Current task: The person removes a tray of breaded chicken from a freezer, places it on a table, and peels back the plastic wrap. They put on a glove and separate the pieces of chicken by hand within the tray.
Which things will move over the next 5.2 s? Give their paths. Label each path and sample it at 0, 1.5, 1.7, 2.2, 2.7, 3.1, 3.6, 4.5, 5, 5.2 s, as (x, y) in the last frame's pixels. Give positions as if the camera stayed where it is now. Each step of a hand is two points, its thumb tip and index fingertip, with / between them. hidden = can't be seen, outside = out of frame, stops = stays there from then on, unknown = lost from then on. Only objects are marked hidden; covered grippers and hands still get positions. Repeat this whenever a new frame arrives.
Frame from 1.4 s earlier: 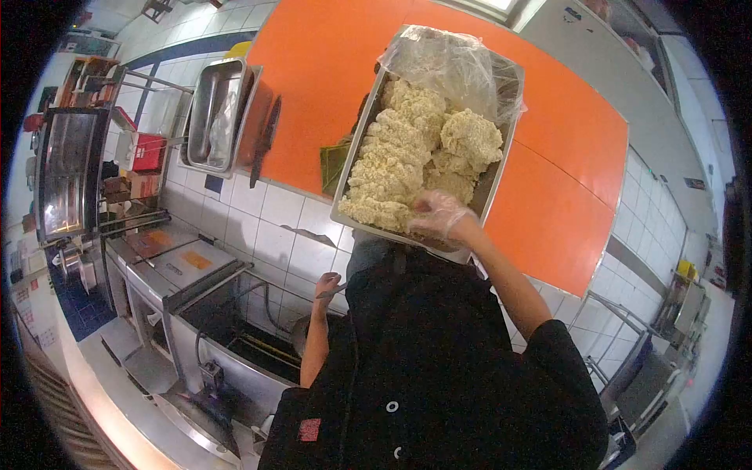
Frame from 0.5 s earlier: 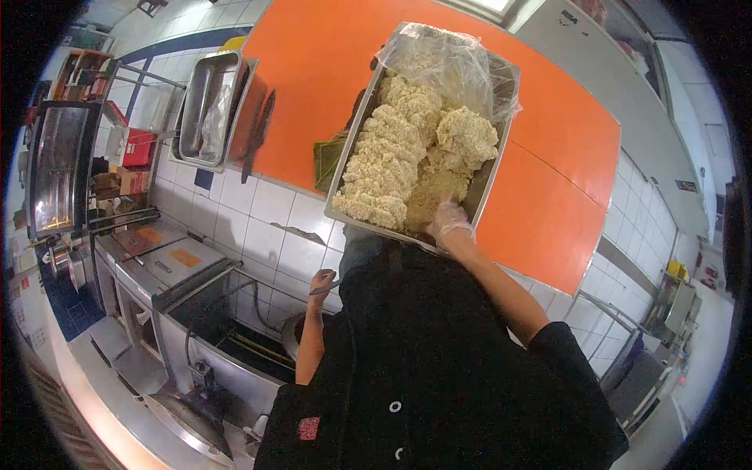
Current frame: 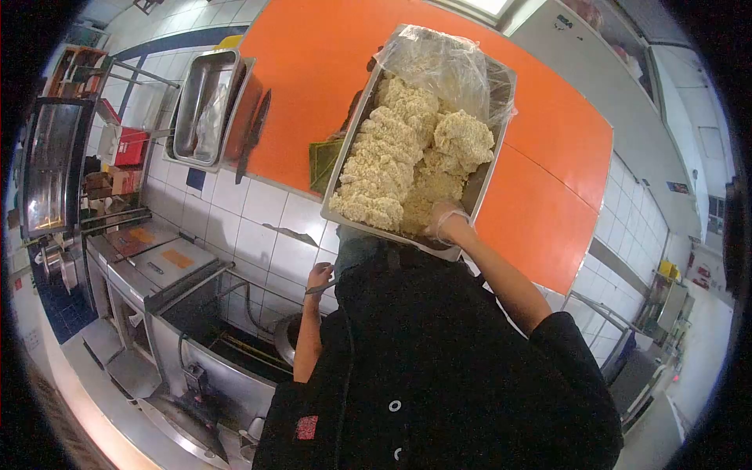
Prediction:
breaded chicken piece: (430, 199) (426, 187) (426, 186) (423, 193) (424, 203) (420, 207) (427, 214) (454, 135) (464, 130) (464, 130)
right hand: (425, 232)/(442, 219) (448, 205)/(455, 184) (437, 204)/(441, 166) (424, 219)/(442, 174) (429, 225)/(442, 189) (426, 224)/(432, 199) (439, 223)/(445, 207) (471, 134)/(471, 111) (428, 217)/(431, 203) (433, 217)/(434, 201)

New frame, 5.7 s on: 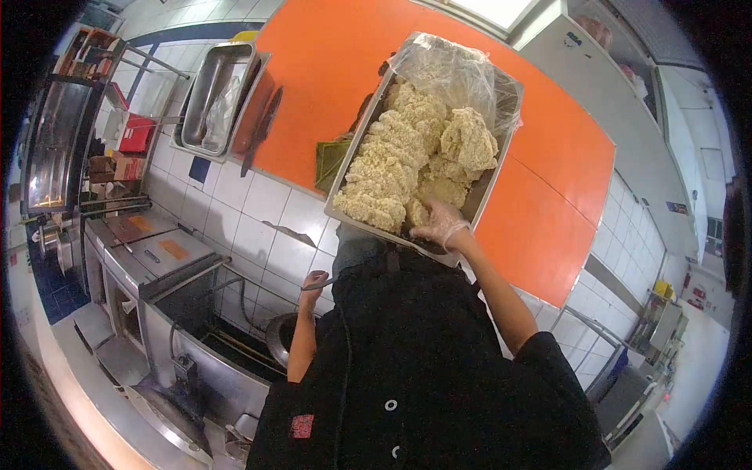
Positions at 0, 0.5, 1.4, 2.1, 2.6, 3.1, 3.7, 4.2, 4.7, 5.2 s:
breaded chicken piece: (419, 211) (418, 217) (453, 168) (463, 125) (464, 127) hidden hidden hidden hidden hidden
breaded chicken piece: hidden hidden (423, 227) (423, 227) (418, 217) (458, 120) (459, 120) (448, 116) (438, 120) (438, 120)
right hand: (416, 233)/(425, 204) (415, 237)/(420, 212) (472, 181)/(477, 171) (462, 162)/(472, 143) (424, 230)/(424, 216) (466, 133)/(477, 109) (472, 123)/(486, 102) (462, 129)/(459, 111) (451, 145)/(449, 131) (432, 217)/(433, 202)

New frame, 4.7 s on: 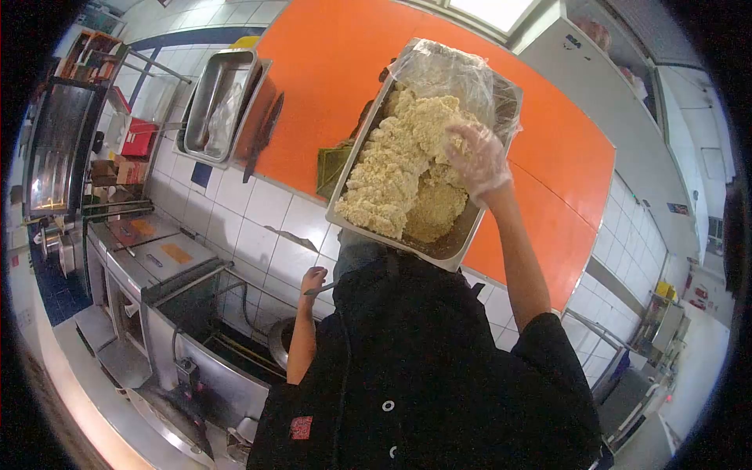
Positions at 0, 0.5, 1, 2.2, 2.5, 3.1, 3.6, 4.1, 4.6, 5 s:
breaded chicken piece: (436, 209) (429, 216) (426, 235) (432, 136) (438, 127) (439, 132) (439, 132) (439, 132) (439, 132) hidden
breaded chicken piece: hidden hidden hidden (437, 207) (437, 207) (431, 209) (431, 206) (436, 213) (444, 192) (434, 127)
right hand: (450, 152)/(448, 138) (432, 223)/(433, 208) (427, 243)/(438, 238) (442, 152)/(445, 134) (435, 130)/(443, 108) (445, 215)/(450, 192) (442, 213)/(444, 198) (449, 214)/(451, 205) (452, 201)/(457, 184) (448, 132)/(460, 111)

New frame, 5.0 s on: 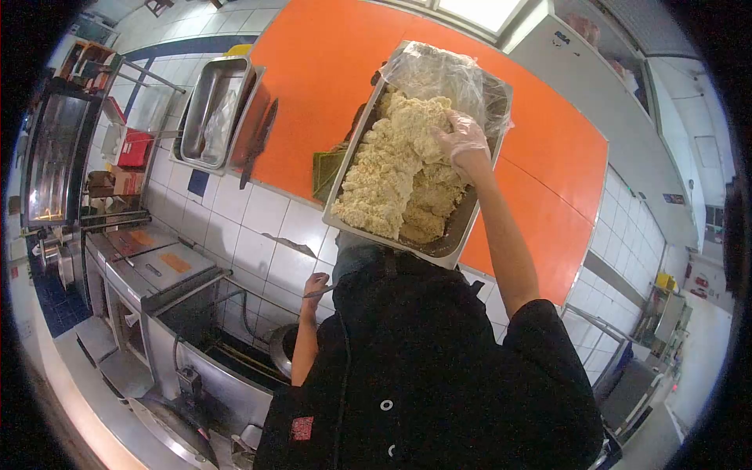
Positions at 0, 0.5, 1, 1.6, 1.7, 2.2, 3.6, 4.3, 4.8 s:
breaded chicken piece: (423, 221) (419, 218) (429, 209) (430, 208) (433, 214) (424, 224) (422, 222) (429, 216) (384, 134)
right hand: (440, 130)/(451, 109) (427, 225)/(431, 217) (430, 218)/(437, 205) (433, 205)/(439, 194) (426, 213)/(434, 204) (430, 236)/(432, 227) (425, 219)/(428, 213) (425, 207)/(426, 198) (391, 126)/(386, 109)

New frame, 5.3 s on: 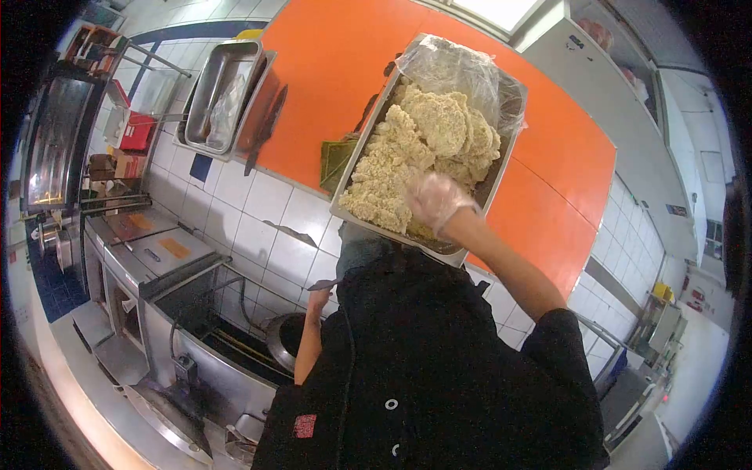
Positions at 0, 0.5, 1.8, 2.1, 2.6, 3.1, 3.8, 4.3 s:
metal tongs: (322, 284) (319, 283) (320, 283) (320, 281) (321, 283) (332, 282) (315, 323) hidden
breaded chicken piece: (436, 208) (436, 208) (431, 208) (434, 207) (432, 206) (427, 221) hidden hidden
left hand: (333, 283)/(332, 283) (326, 263)/(324, 262) (332, 270)/(330, 270) (335, 260)/(334, 259) (330, 272)/(330, 272) (329, 283)/(331, 283) (311, 326)/(312, 325) (337, 357)/(339, 358)
right hand: (423, 206)/(424, 197) (450, 204)/(454, 198) (441, 203)/(450, 187) (437, 204)/(447, 194) (431, 227)/(440, 197) (426, 213)/(434, 193) (356, 255)/(361, 228) (285, 322)/(279, 299)

